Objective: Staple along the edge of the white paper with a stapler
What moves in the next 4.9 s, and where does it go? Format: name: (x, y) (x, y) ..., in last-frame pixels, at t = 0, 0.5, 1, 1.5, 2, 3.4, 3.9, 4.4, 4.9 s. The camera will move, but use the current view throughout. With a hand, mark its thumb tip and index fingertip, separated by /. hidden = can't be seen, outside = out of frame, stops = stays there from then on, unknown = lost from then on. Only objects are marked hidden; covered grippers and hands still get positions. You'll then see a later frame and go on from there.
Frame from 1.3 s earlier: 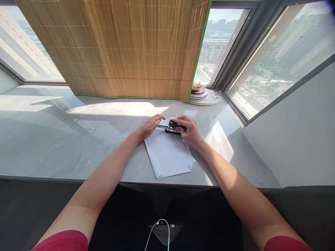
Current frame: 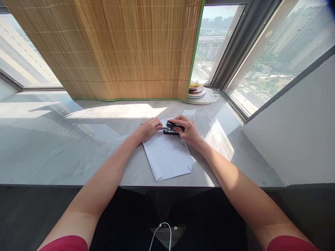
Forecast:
black stapler with orange end: (173, 128) (173, 128) (173, 128) (174, 128) (173, 128) (159, 139) (191, 146) stops
white paper: (167, 151) (167, 151) (167, 151) (167, 151) (167, 151) (167, 151) (167, 151) (163, 154) (149, 157)
left hand: (161, 127)/(162, 129) (161, 128)/(161, 129) (161, 128)/(161, 129) (162, 129)/(161, 130) (162, 128)/(161, 129) (141, 109)/(142, 118) (127, 104)/(124, 118) (96, 105)/(117, 109) (123, 111)/(117, 110)
right hand: (174, 126)/(168, 122) (174, 126)/(168, 122) (174, 126)/(168, 122) (174, 126)/(168, 122) (174, 126)/(169, 121) (158, 139)/(152, 134) (197, 125)/(193, 121) (146, 125)/(148, 116) (132, 128)/(135, 117)

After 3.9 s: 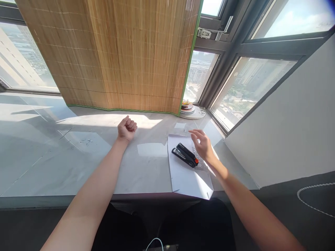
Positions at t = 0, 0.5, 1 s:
white paper: (188, 167) (158, 163) (144, 166)
left hand: (129, 115)/(125, 127) (102, 114)/(120, 119) (125, 121)/(120, 119)
right hand: (190, 137)/(186, 133) (143, 135)/(145, 127) (131, 137)/(134, 127)

